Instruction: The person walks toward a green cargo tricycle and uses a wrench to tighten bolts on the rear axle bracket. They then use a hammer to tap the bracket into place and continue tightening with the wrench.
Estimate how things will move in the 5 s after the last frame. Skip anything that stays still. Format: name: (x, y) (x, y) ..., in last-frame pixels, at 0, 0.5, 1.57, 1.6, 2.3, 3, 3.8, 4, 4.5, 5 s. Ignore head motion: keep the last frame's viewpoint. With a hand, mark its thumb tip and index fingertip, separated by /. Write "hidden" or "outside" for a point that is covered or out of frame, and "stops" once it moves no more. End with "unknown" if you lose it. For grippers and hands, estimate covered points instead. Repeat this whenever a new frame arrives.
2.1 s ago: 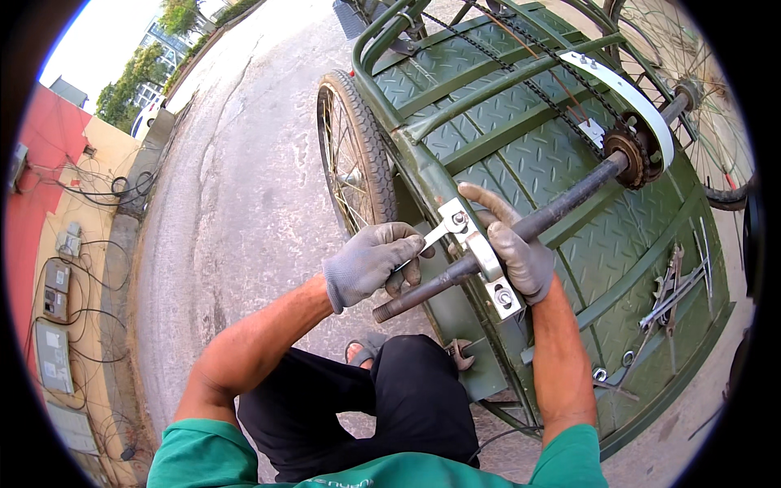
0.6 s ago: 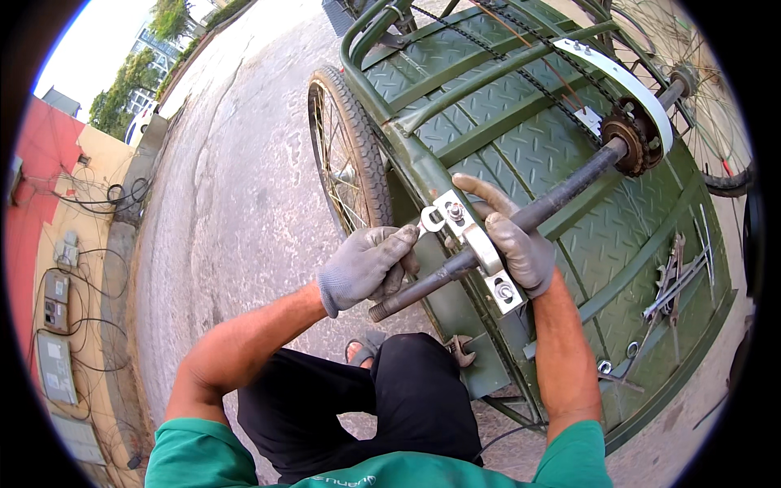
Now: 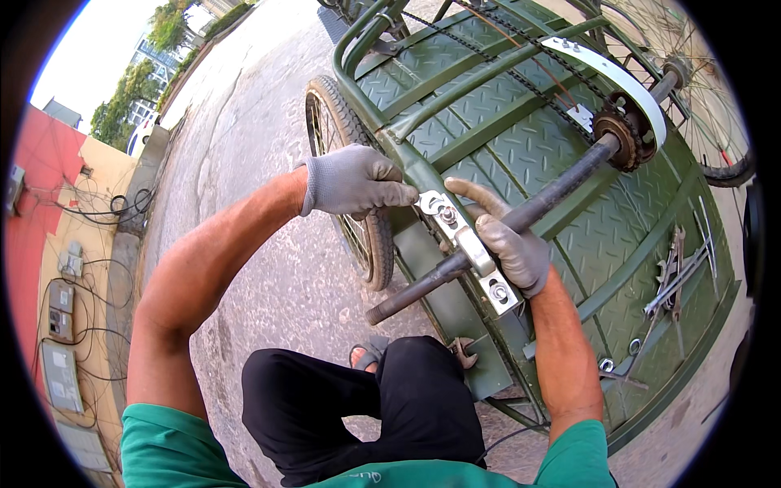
silver open-end wrench: (416, 199) (428, 233) (402, 216) (407, 223) (417, 205) (446, 191) (413, 241) (412, 241) (400, 238) (502, 251)
left hand: (414, 197)/(391, 202) (428, 225)/(424, 258) (414, 214)/(396, 243) (414, 220)/(403, 253) (428, 194)/(390, 213) (440, 182)/(425, 152) (397, 265)/(403, 262) (394, 261)/(405, 272) (385, 251)/(389, 267) (476, 303)/(486, 252)
right hand: (472, 223)/(452, 187) (472, 224)/(452, 186) (460, 221)/(443, 188) (462, 222)/(446, 188) (463, 220)/(446, 189) (477, 222)/(455, 188) (475, 219)/(452, 187) (475, 220)/(453, 186) (467, 221)/(451, 186) (446, 212)/(430, 179)

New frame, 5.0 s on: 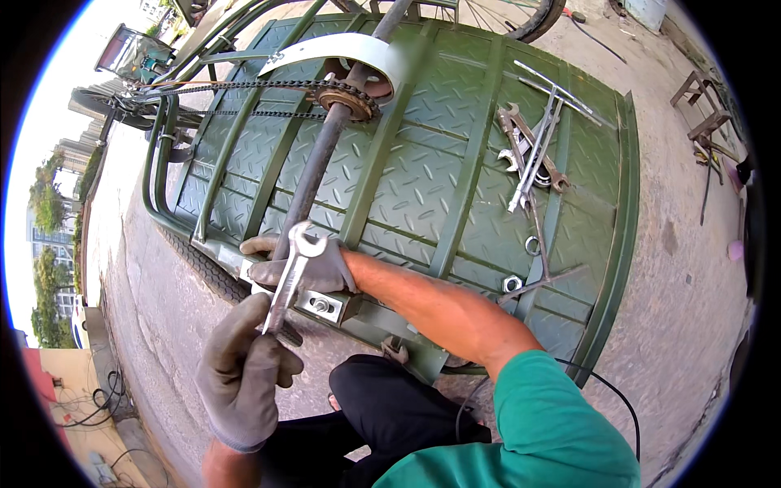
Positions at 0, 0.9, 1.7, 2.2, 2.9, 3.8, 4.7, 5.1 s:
silver open-end wrench: (288, 281) (484, 240) stops
rusty T-handle socket wrench: (542, 246) (572, 239) (53, 246) (94, 291) (117, 275) (107, 276) (62, 335) (85, 337)
small steel bracket nut: (267, 266) (269, 261) (269, 261) (269, 261) (273, 266) (270, 271) (254, 281) (261, 276)
left hand: (260, 340)/(253, 298) (545, 281)/(542, 273) unknown
right hand: (250, 274)/(246, 249) (265, 252)/(265, 232) (279, 256)/(264, 241) (277, 257)/(261, 242) (277, 256)/(263, 241) (280, 261)/(263, 242) (283, 263)/(266, 243) (277, 261)/(261, 240)

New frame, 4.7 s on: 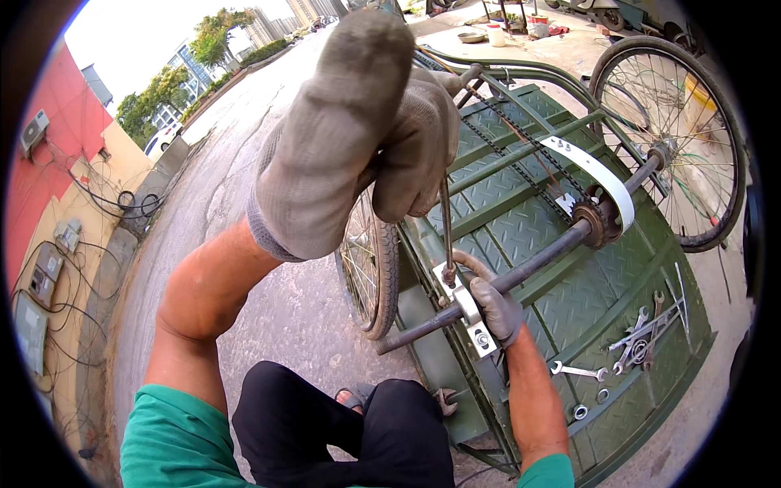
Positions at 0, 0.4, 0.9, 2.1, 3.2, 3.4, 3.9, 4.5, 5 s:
rusty T-handle socket wrench: (445, 201) (440, 227) (435, 251) (407, 180) (401, 227) (421, 234) (398, 184) (433, 187) (409, 185)
left hand: (315, 88)/(412, 190) (415, 344)/(459, 238) (465, 247)/(472, 207) (512, 71)/(444, 114) (342, 84)/(370, 62) (410, 198)/(392, 114) (371, 114)/(348, 99) (393, 155)/(429, 114) (430, 87)/(400, 130)

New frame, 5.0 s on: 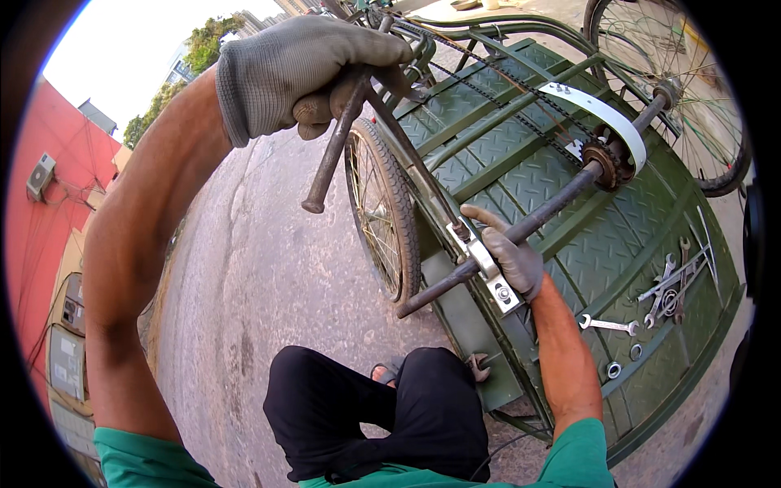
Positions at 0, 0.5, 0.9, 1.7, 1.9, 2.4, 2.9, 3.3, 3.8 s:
rusty T-handle socket wrench: (400, 140) (392, 145) (415, 157) (532, 128) (543, 137) (450, 126) (425, 141) (427, 130) (438, 135)
left hand: (400, 45)/(384, 91) (306, 120)/(319, 84) (445, 98)/(417, 77) (514, 130)/(529, 133) (530, 170)/(522, 151) (459, 153)/(454, 149) (451, 190)/(459, 170) (464, 168)/(463, 149) (465, 177)/(463, 151)

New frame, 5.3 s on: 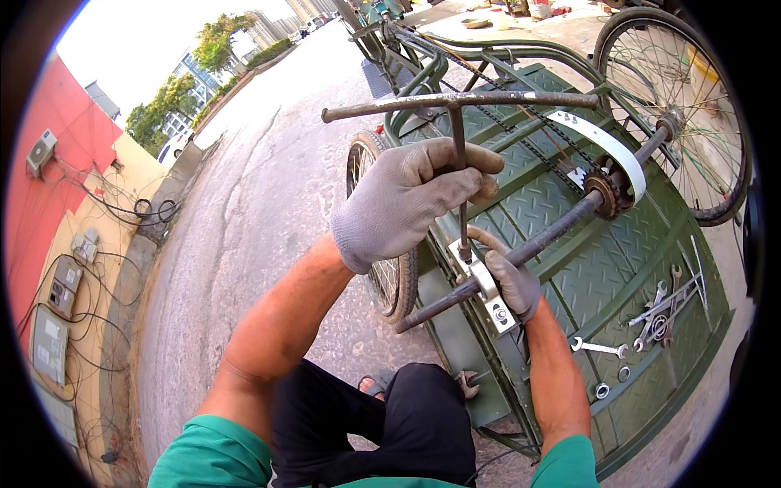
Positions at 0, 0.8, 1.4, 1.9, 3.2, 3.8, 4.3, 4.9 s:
rusty T-handle socket wrench: (460, 156) (445, 176) (435, 166) (432, 185) (448, 163) (403, 121) (352, 230) (356, 324)
left hand: (475, 172)/(488, 166) (463, 223)/(470, 211) (463, 224)/(470, 215) (470, 220)/(472, 206) (466, 221)/(463, 211) (435, 162)/(443, 154) (365, 246)/(371, 242) (372, 330)/(370, 331)

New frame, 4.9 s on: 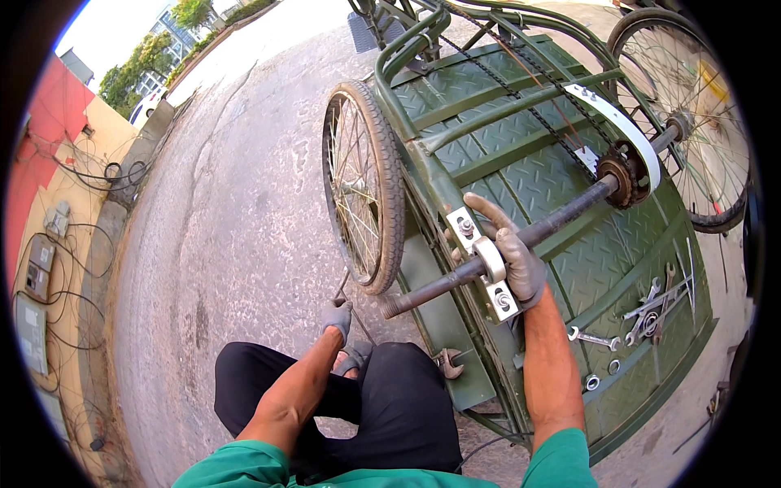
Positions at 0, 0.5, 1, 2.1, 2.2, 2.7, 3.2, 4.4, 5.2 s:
rusty T-handle socket wrench: (343, 290) (357, 320) stops
small steel bracket nut: (466, 226) (490, 234) (486, 232) (483, 228) (480, 232) (484, 230) (481, 234) (488, 232) hidden
left hand: (360, 298)/(358, 298) (483, 240)/(495, 224) (484, 238)/(490, 220) (483, 240)/(489, 218) (480, 241)/(485, 221) (483, 237)/(488, 220) (478, 241)/(489, 223) (485, 242)/(494, 222) (486, 238)/(489, 222)

